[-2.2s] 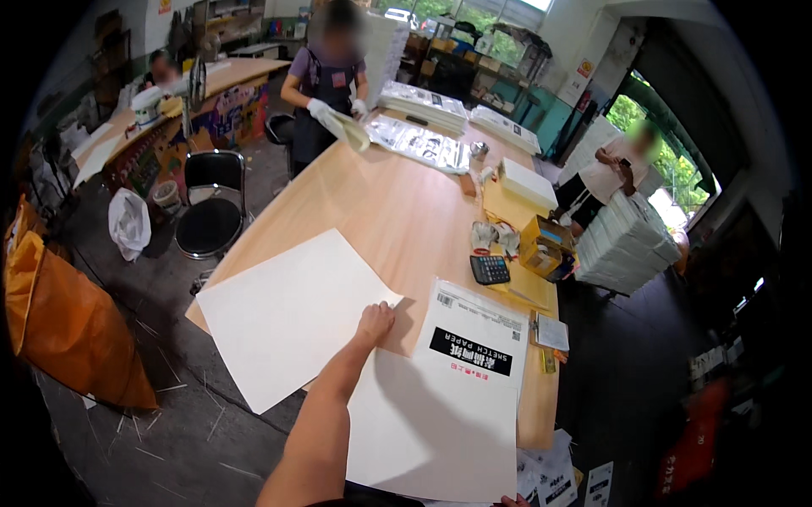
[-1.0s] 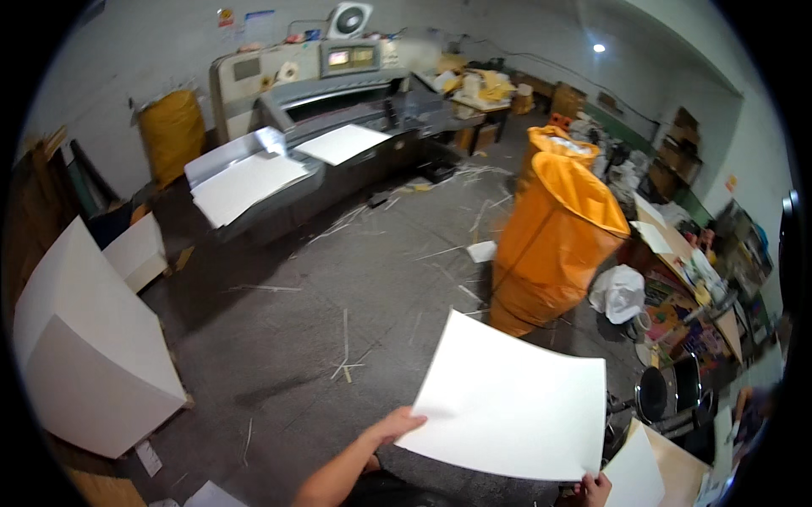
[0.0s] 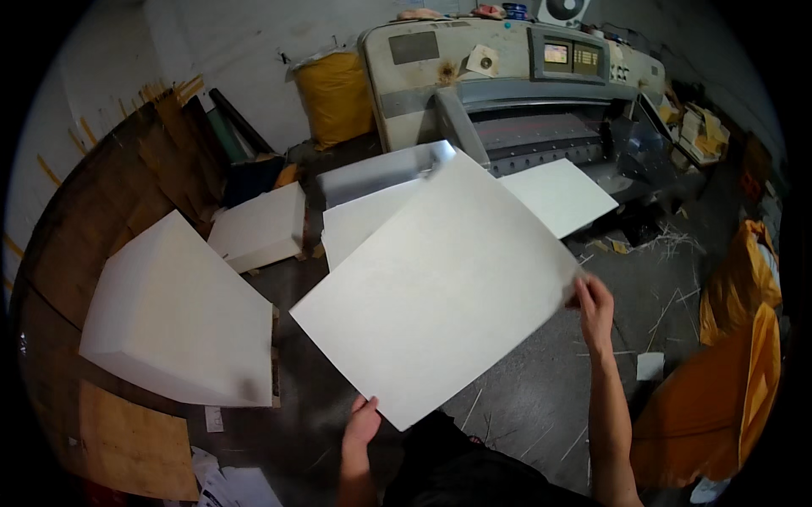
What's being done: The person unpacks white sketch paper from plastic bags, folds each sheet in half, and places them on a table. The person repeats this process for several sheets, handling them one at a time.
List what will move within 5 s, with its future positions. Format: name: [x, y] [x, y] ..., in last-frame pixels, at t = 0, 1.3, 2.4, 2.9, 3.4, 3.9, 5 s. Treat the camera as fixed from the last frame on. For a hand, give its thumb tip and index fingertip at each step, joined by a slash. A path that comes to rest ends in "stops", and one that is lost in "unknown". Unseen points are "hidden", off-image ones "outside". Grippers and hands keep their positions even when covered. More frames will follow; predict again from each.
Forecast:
white paper stack: [438, 292] [412, 243] [522, 173] [522, 173] [522, 173] [522, 173] hidden
white paper sheets: [558, 196] [558, 196] [583, 172] [587, 165] [593, 162] [587, 178] [676, 451]
left hand: [370, 394]/[372, 378] [349, 311]/[347, 312] [585, 224]/[585, 213] [587, 228]/[583, 211] [584, 227]/[579, 213] [572, 218]/[567, 212] [624, 377]/[620, 381]
right hand: [580, 280]/[574, 287] [585, 225]/[583, 229] [605, 192]/[606, 200] [605, 188]/[607, 193] [604, 187]/[605, 193] [598, 211]/[599, 222] [622, 481]/[627, 482]

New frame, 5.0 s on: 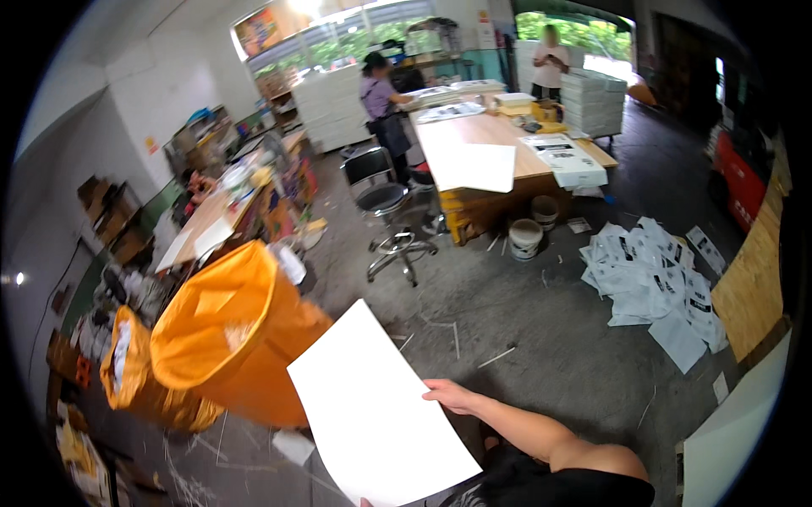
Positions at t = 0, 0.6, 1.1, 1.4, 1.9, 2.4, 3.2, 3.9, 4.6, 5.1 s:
white paper sheets: [480, 167] [480, 167] [480, 167] [480, 167] [493, 152] hidden hidden hidden hidden hidden
white paper sheets: [374, 412] [492, 205] [480, 152] [483, 151] [472, 137] [436, 149] [471, 88] stops
printed plastic sketch paper bag: [565, 160] [565, 160] [565, 160] [565, 160] [565, 160] [557, 161] [564, 143] [568, 136] [553, 146] [553, 147]
left hand: [375, 499]/[376, 494] [427, 296]/[423, 292] [435, 195]/[431, 195] [432, 202]/[425, 201] [459, 193]/[462, 196] [425, 176]/[428, 179] [583, 173]/[581, 170] [575, 167]/[574, 165] [535, 177]/[540, 181] [528, 194]/[521, 197]
right hand: [421, 398]/[411, 392] [531, 237]/[526, 233] [502, 195]/[503, 199] [498, 213]/[499, 220] [481, 180]/[480, 186] [571, 191]/[571, 197] [584, 174]/[583, 181] [584, 169]/[585, 162] [568, 168]/[567, 164] [560, 165]/[559, 164]

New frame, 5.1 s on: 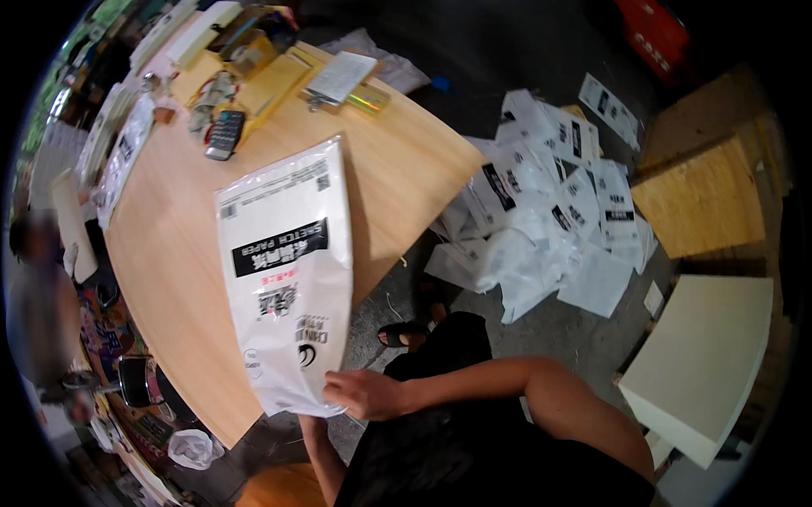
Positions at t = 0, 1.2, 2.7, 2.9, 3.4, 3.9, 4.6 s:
printed plastic sketch paper bag: [287, 279] [290, 360] [549, 191] [528, 199] hidden hidden hidden
thick white sketch paper stack: hidden hidden [280, 322] [286, 311] [294, 301] [295, 300] [297, 328]
left hand: [312, 383]/[303, 373] [283, 417]/[280, 407] [288, 410]/[292, 397] [297, 405]/[294, 394] [316, 424]/[292, 412] [315, 429]/[293, 414] [338, 424]/[319, 407]
right hand: [342, 404]/[337, 396] [358, 272]/[364, 239] [581, 267]/[577, 269] [487, 257]/[490, 256] [358, 297]/[363, 320] [357, 309]/[356, 322] [342, 327]/[338, 333]

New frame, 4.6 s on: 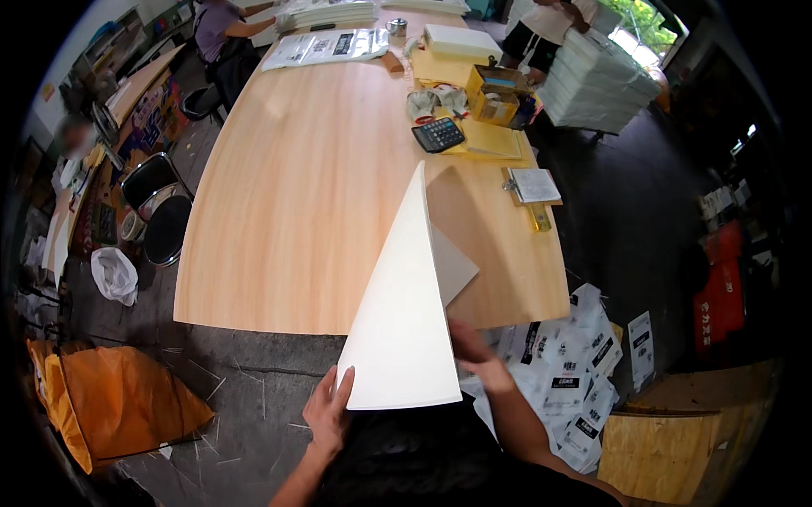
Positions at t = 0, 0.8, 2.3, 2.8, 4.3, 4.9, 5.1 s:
thick white sketch paper stack: [406, 304] [420, 287] [435, 301] [437, 292] [441, 290] [444, 297] [444, 300]
white sketch paper sheets: hidden hidden [368, 356] [355, 315] [275, 271] stops
left hand: [340, 397]/[350, 371] [394, 346]/[360, 336] [360, 332]/[374, 339] [314, 312]/[324, 324] [414, 348]/[384, 335] [405, 345]/[394, 344] [392, 339]/[393, 345]
right hand: [449, 332]/[431, 334] [374, 373]/[373, 342] [402, 371]/[399, 349] [419, 359]/[422, 359] [393, 378]/[394, 339] [390, 386]/[395, 352] [394, 386]/[400, 367]

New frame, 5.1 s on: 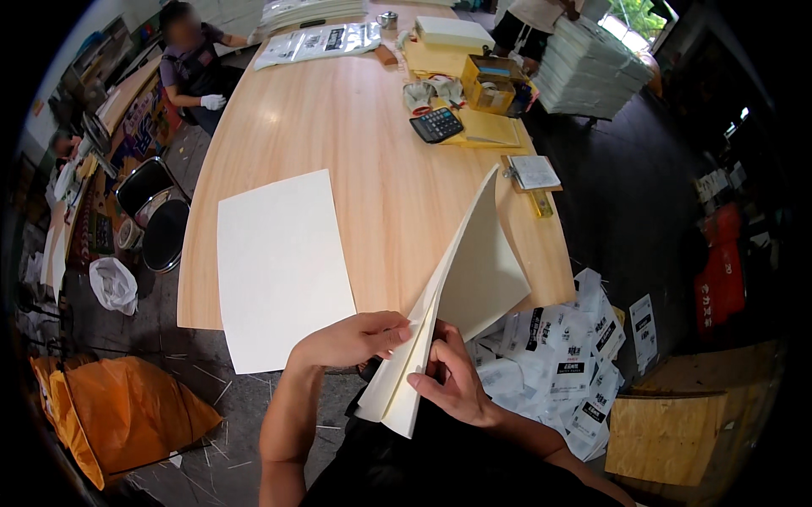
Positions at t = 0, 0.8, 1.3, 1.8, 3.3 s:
thick white sketch paper stack: [457, 289] [447, 291] [445, 289] [446, 287] [392, 290]
white sketch paper sheets: [400, 361] [384, 300] [284, 254] [281, 272] [269, 264]
left hand: [407, 331]/[407, 337] [358, 299]/[363, 304] [210, 312]/[214, 315] [251, 335]/[240, 315] [325, 335]/[327, 315]
right hand: [413, 379]/[417, 359] [430, 358]/[438, 358] [441, 303]/[453, 305] [418, 278]/[422, 286] [429, 354]/[440, 305]

